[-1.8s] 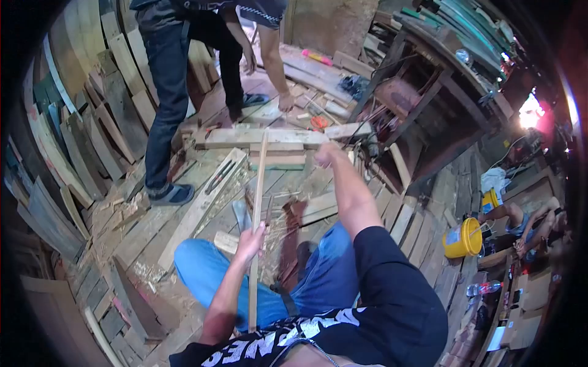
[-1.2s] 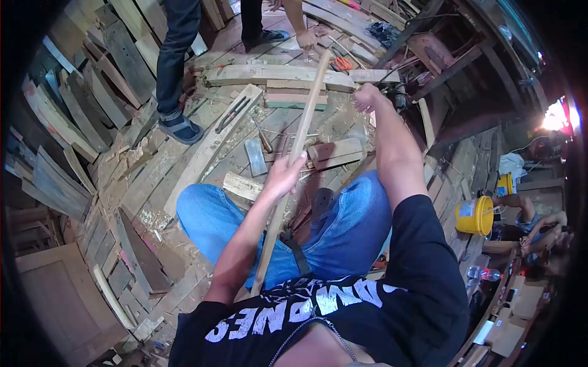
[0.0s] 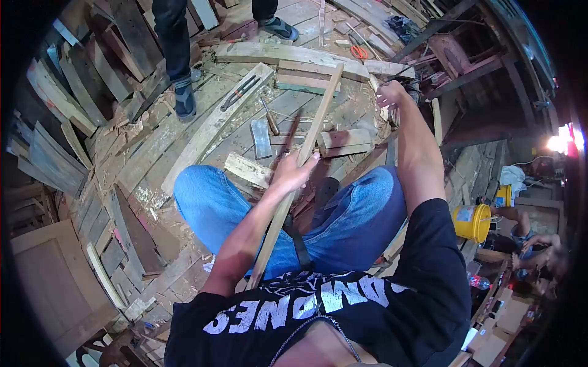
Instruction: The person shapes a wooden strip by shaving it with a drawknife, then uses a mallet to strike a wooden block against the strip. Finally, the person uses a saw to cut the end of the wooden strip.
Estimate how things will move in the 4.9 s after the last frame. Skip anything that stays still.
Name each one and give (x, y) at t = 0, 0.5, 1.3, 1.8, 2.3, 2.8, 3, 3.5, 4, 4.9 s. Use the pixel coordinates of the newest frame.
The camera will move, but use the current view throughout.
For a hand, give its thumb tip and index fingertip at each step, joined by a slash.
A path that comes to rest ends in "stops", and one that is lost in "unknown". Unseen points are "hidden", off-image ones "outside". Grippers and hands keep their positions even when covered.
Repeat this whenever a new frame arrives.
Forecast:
long thin wooden strip: (303, 158) (309, 158) (311, 159) (310, 158) (309, 158) (311, 162) (309, 161) (308, 164) (312, 158) (315, 155)
left hand: (318, 155)/(310, 164) (310, 152)/(310, 153) (317, 159)/(306, 153) (318, 160)/(300, 162) (322, 164)/(300, 164) (321, 168)/(304, 160) (317, 169)/(305, 157) (314, 170)/(302, 159) (313, 160)/(309, 161) (313, 163)/(310, 160)
right hand: (377, 96)/(377, 100) (379, 94)/(381, 97) (384, 93)/(383, 94) stops

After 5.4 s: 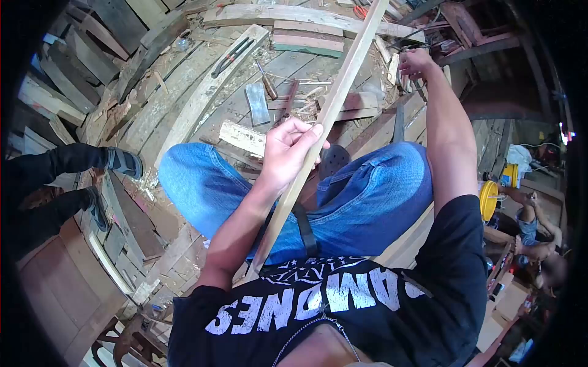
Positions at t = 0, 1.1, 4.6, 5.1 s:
long thin wooden strip: (324, 124) (311, 141) (254, 137) (247, 140)
left hand: (318, 128)/(317, 134) (306, 137)/(314, 116) (188, 37)/(183, 29) (165, 40)/(167, 34)
right hand: (399, 58)/(398, 58) (403, 55)/(403, 57) (319, 185)/(321, 148) (320, 222)/(297, 191)

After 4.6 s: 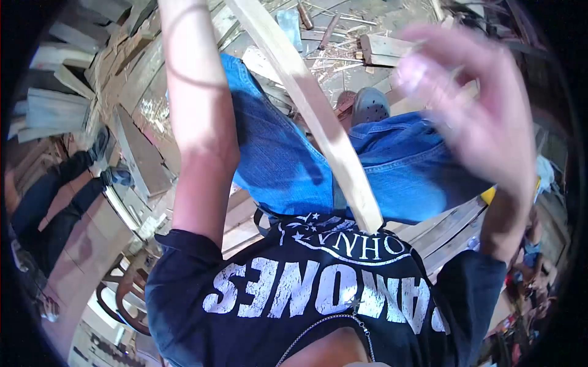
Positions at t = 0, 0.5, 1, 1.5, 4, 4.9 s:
long thin wooden strip: (285, 60) (277, 57) (286, 60) (273, 59) hidden (289, 16)
right hand: (385, 133)/(390, 79) (367, 184)/(342, 134) (376, 191)/(349, 130) (378, 192)/(346, 130) unknown

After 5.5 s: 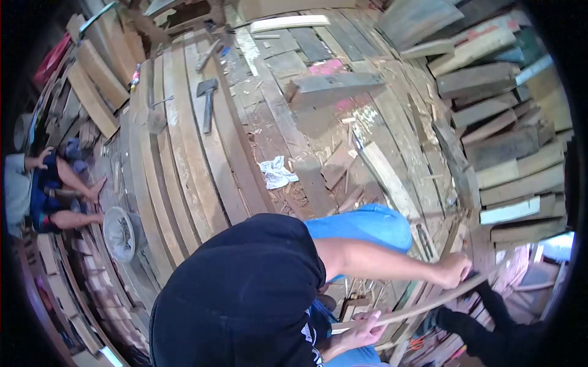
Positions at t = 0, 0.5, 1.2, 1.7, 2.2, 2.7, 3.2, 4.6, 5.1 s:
long thin wooden strip: (432, 302) (427, 305) (452, 324) (457, 303) (452, 293) (458, 284) (480, 294) (407, 314) (407, 309)
left hand: (455, 277)/(457, 279) (459, 294)/(457, 293) (466, 308)/(453, 312) (458, 306)/(444, 309) (474, 283)/(463, 292) (485, 269)/(475, 277) (503, 289)/(490, 296) (450, 290)/(441, 291) (471, 311)/(451, 318)
right hand: (378, 311)/(388, 306) (386, 307)/(378, 310) (382, 316)/(381, 317) (380, 312)/(383, 312) (375, 307)/(377, 308) (355, 313)/(357, 311) (337, 307)/(338, 307) (363, 326)/(362, 322) (369, 326)/(366, 324)

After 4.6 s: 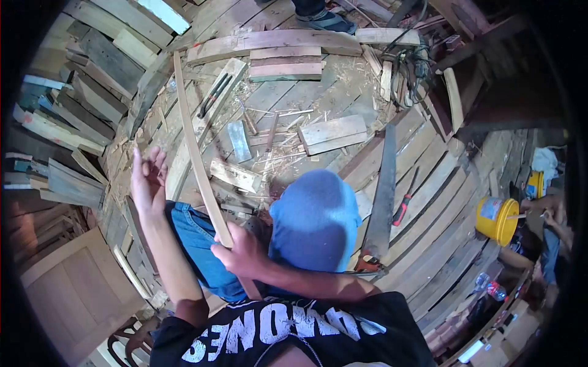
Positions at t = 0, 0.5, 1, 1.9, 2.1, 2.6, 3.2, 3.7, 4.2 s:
long thin wooden strip: (198, 170) (203, 150) (211, 202) (178, 194) (184, 194) (187, 215) (183, 223) (198, 217) (223, 172)
flat wooden stick wrapped in sandpaper: hidden hidden hidden (167, 334) (167, 330) (167, 329) (110, 298) (95, 269) (102, 260)
left hand: (137, 151)/(150, 152) (83, 218)/(102, 225) (104, 262)/(114, 258) (177, 329)/(181, 333) (180, 327)/(182, 331) (179, 326)/(183, 327) (131, 299)/(131, 293) (118, 268)/(108, 262) (127, 263)/(113, 254)
right hand: (214, 244)/(220, 236) (217, 231)/(224, 227) (211, 208)/(217, 210) (197, 224)/(208, 225) (198, 223)/(211, 219) (191, 228)/(198, 234) (182, 232)/(191, 232) (199, 224)/(206, 226) (223, 216)/(228, 216)

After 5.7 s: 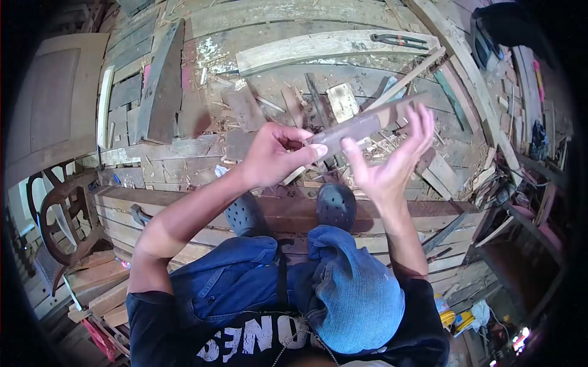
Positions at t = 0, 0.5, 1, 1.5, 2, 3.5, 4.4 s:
flat wooden stick wrapped in sandpaper: (363, 127) (342, 147) (358, 158) (333, 155) (327, 164) (356, 150) (339, 166)
left hand: (321, 152)/(324, 148) (316, 157)/(312, 161) (298, 176)/(287, 168) (310, 187)/(303, 174) (315, 166)/(312, 144) (318, 165)/(311, 163) (298, 144)/(301, 180)
right hand: (355, 134)/(419, 105) (355, 156)/(373, 125) (363, 183)/(373, 185) (350, 191)/(360, 165) (353, 201)/(362, 163) (357, 191)/(373, 154) (363, 202)/(376, 164)

